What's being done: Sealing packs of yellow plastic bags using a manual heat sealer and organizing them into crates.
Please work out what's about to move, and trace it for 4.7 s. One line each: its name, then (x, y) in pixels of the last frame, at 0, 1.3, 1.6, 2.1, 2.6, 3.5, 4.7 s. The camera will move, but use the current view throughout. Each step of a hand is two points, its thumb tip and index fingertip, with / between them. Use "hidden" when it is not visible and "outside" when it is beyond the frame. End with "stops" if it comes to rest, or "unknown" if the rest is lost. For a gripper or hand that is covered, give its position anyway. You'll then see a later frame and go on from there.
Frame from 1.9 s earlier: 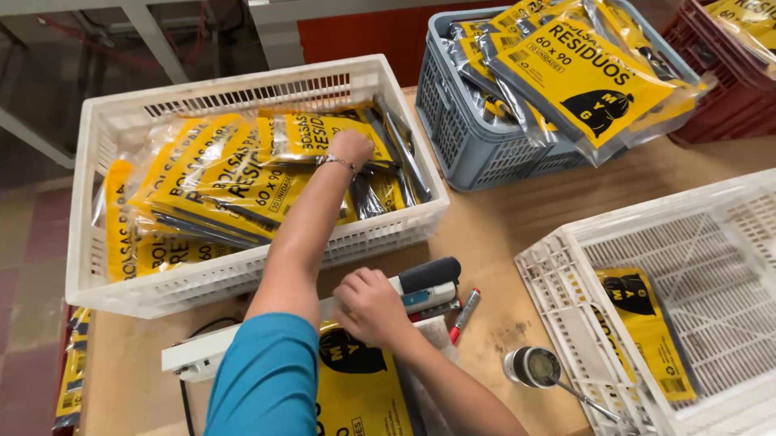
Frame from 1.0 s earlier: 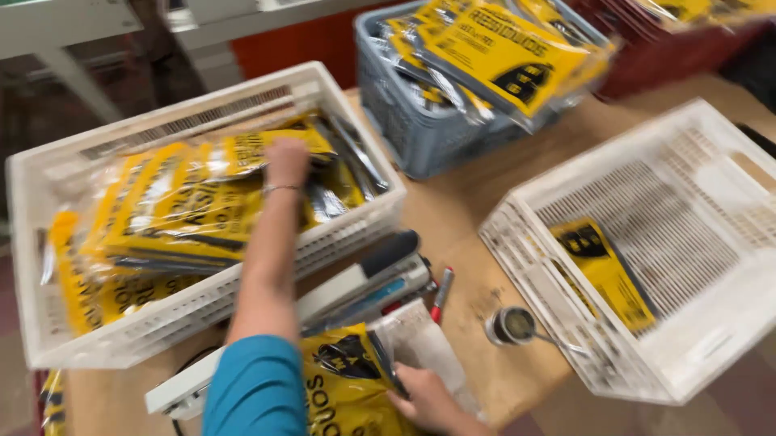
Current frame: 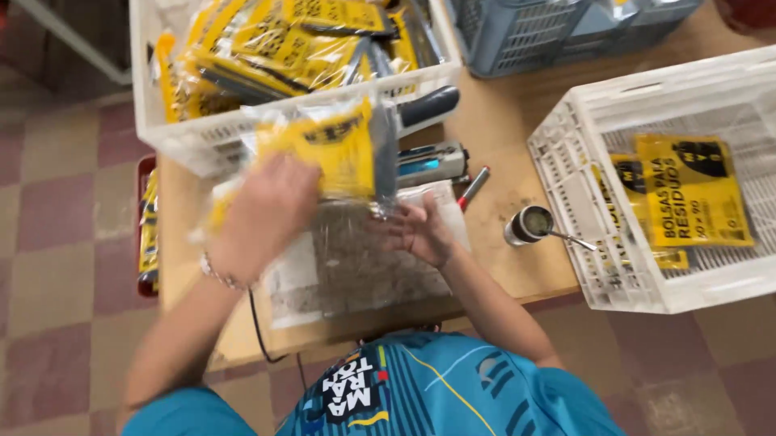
heat sealer lever arm with black handle: (406, 115) (406, 115) (406, 115) (406, 115) (341, 151) (341, 174) (342, 171)
yellow pack of trash bags: (313, 157) (372, 257) (367, 248) (364, 244) (365, 243) (363, 254) (364, 248)
left hand: (310, 188)/(312, 179) (301, 217)/(279, 224) (292, 201)/(285, 208) (291, 199)/(286, 208) (290, 206)/(286, 211) (315, 240)/(306, 248) (331, 235)/(314, 249)
right hand: (434, 192)/(382, 202) (402, 168)/(405, 165) (399, 163)/(406, 161) (401, 162)/(409, 155) (336, 130)/(360, 129) (341, 155)/(367, 157) (349, 140)/(371, 145)

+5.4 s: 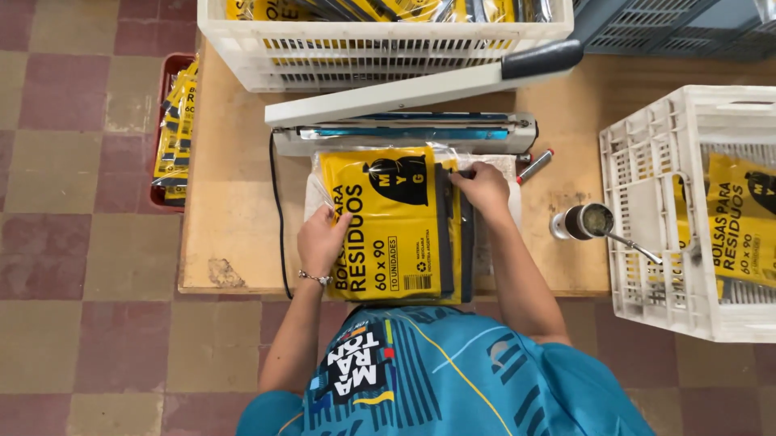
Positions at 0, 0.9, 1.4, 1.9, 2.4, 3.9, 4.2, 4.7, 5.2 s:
heat sealer lever arm with black handle: (422, 88) (422, 88) (422, 88) (421, 94) (405, 119) (408, 121) (416, 107) (424, 86) (424, 86)
yellow pack of trash bags: (384, 224) (396, 266) (403, 290) (403, 290) (403, 290) (403, 290) (403, 290) hidden hidden
yellow pack of trash bags: (453, 236) (424, 224) (412, 210) (409, 204) (405, 208) (412, 210) (411, 203) (404, 226) (393, 232)
left hand: (351, 215)/(338, 221) (362, 186)/(366, 194) (351, 164)/(346, 174) (344, 157)/(342, 167) (346, 156)/(342, 168) (388, 186)/(360, 191) (381, 186)/(361, 197) (377, 227)/(359, 230) (356, 231)/(348, 220)
right hand: (446, 177)/(465, 178) (498, 148)/(510, 150) (472, 130)/(478, 128) (425, 60)/(439, 67) (424, 96)/(439, 105) (427, 101)/(441, 113) (434, 74)/(441, 87) (457, 225)/(477, 210) (438, 237)/(448, 236)

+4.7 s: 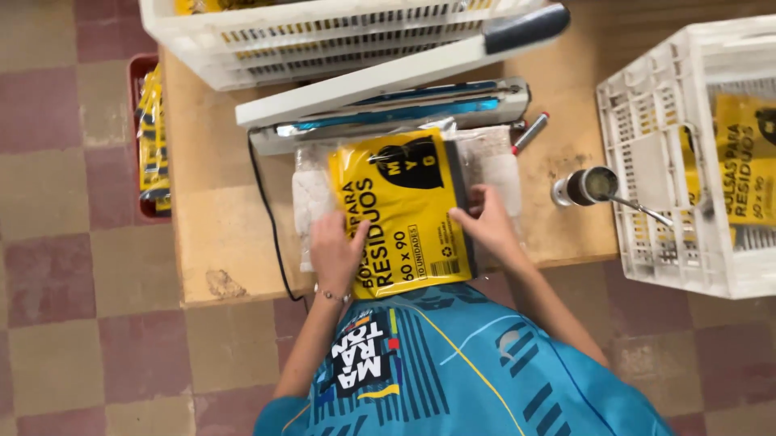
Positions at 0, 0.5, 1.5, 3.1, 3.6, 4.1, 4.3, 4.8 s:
yellow pack of trash bags: (398, 214) (378, 222) (745, 136) stops
yellow pack of trash bags: hidden hidden hidden outside (374, 33) (382, 163) (396, 185) (414, 207)
left hand: (369, 222)/(350, 227) (348, 229)/(338, 218) (376, 201)/(374, 193) unknown
right hand: (451, 210)/(470, 191) (432, 227)/(443, 224) outside outside unknown

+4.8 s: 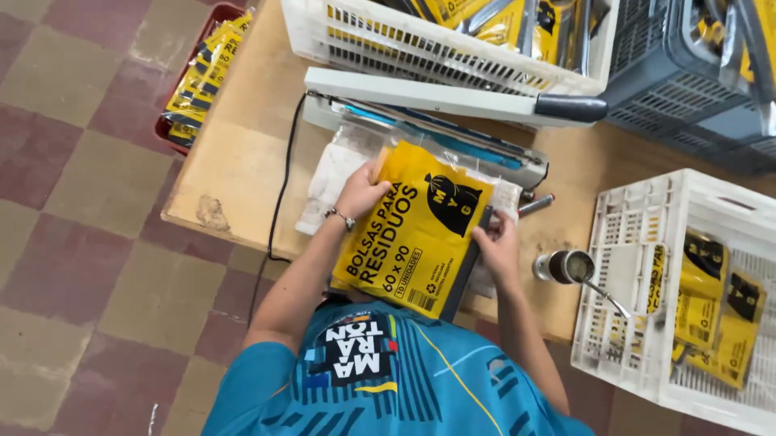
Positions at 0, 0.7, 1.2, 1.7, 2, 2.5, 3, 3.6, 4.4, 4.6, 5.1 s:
heat sealer lever arm with black handle: (455, 99) (455, 99) (455, 99) (463, 96) (436, 119) (429, 123) (429, 126) (430, 125) (455, 102) stops
yellow pack of trash bags: (415, 230) (415, 224) (410, 208) (411, 207) (409, 209) (407, 213) (407, 215) (410, 213) (402, 211) (397, 216) (382, 214)
yellow pack of trash bags: hidden (396, 277) (396, 277) (396, 277) (396, 277) (396, 277) (396, 277) (396, 277) (396, 277) (396, 277) (440, 259)
left hand: (393, 186)/(388, 166) (374, 165)/(349, 158) (373, 125)/(365, 129) (375, 121)/(364, 129) (379, 127)/(370, 129) (381, 166)/(369, 173) (386, 165)/(374, 171) (407, 173)/(379, 177) (379, 189)/(367, 182) (371, 198)/(358, 191) (358, 205)/(348, 190)
right hand: (471, 228)/(495, 209) (493, 171)/(494, 169) (489, 161)/(500, 159) (479, 76)/(484, 84) (453, 102)/(470, 125) (447, 110)/(462, 129) (449, 112)/(462, 128) (448, 110)/(461, 128) (475, 201)/(489, 193) (456, 195)/(456, 195) (440, 200)/(442, 195)

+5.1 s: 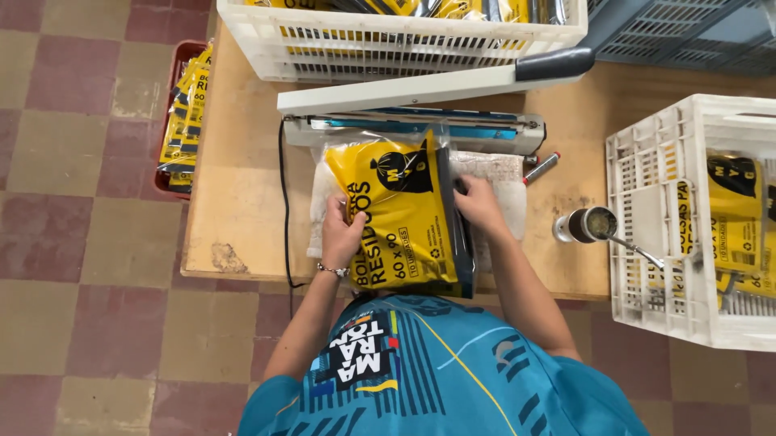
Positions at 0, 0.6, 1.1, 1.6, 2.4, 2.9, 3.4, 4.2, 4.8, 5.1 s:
heat sealer lever arm with black handle: (434, 87) (434, 87) (434, 87) (434, 87) (423, 109) (417, 117) (419, 116) (422, 115) (450, 75) (450, 75)
yellow pack of trash bags: (390, 214) (418, 227) (402, 285) (402, 285) (402, 285) (402, 285) (402, 285) (402, 285) hidden hidden
yellow pack of trash bags: (458, 248) (548, 181) (418, 216) (416, 199) (408, 197) (408, 199) (407, 200) (411, 196) (413, 209) (415, 213)
left hand: (364, 214)/(351, 202) (391, 211)/(363, 191) (364, 155)/(366, 157) (353, 146)/(349, 154) (343, 141)/(341, 152) (358, 154)/(349, 169) (372, 169)/(356, 186) (384, 172)/(361, 183) (374, 197)/(361, 206) (373, 217)/(355, 221)
right hand: (444, 188)/(445, 182) (601, 219)/(603, 211) (487, 148)/(482, 151) (479, 117)/(489, 116) (433, 83)/(450, 101) (429, 97)/(444, 108) (429, 96)/(443, 108) (434, 93)/(450, 108) (477, 194)/(495, 188) (452, 216)/(461, 213)

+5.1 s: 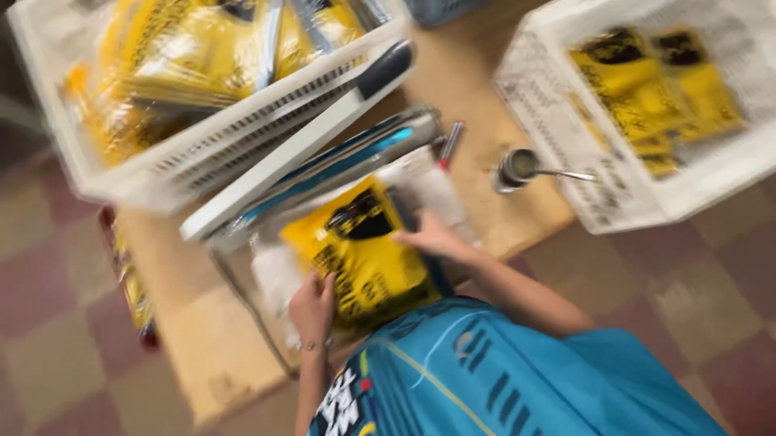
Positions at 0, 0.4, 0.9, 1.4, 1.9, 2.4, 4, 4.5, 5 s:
yellow pack of trash bags: (364, 252) (384, 235) (746, 26) hidden hidden hidden hidden hidden hidden
yellow pack of trash bags: (206, 42) (206, 42) (206, 42) (206, 42) (197, 21) (212, 12) (372, 256) (385, 258) (374, 226)
yellow pack of trash bags: hidden hidden hidden hidden hidden hidden (317, 276) (357, 338) (410, 309)
left hand: (333, 275)/(320, 288) (304, 281)/(302, 276) (320, 275)/(320, 275) (331, 249)/(328, 248) (199, 93)/(177, 87) (203, 81)/(181, 74) (282, 226)/(300, 221) (328, 254)/(307, 259) (302, 206)/(295, 215)
right hand: (394, 238)/(404, 227) (454, 243)/(453, 222) outside outside (218, 87)/(209, 56) (210, 84)/(218, 50) (398, 311)/(398, 309) (413, 191)/(420, 167) (402, 144)/(405, 142)

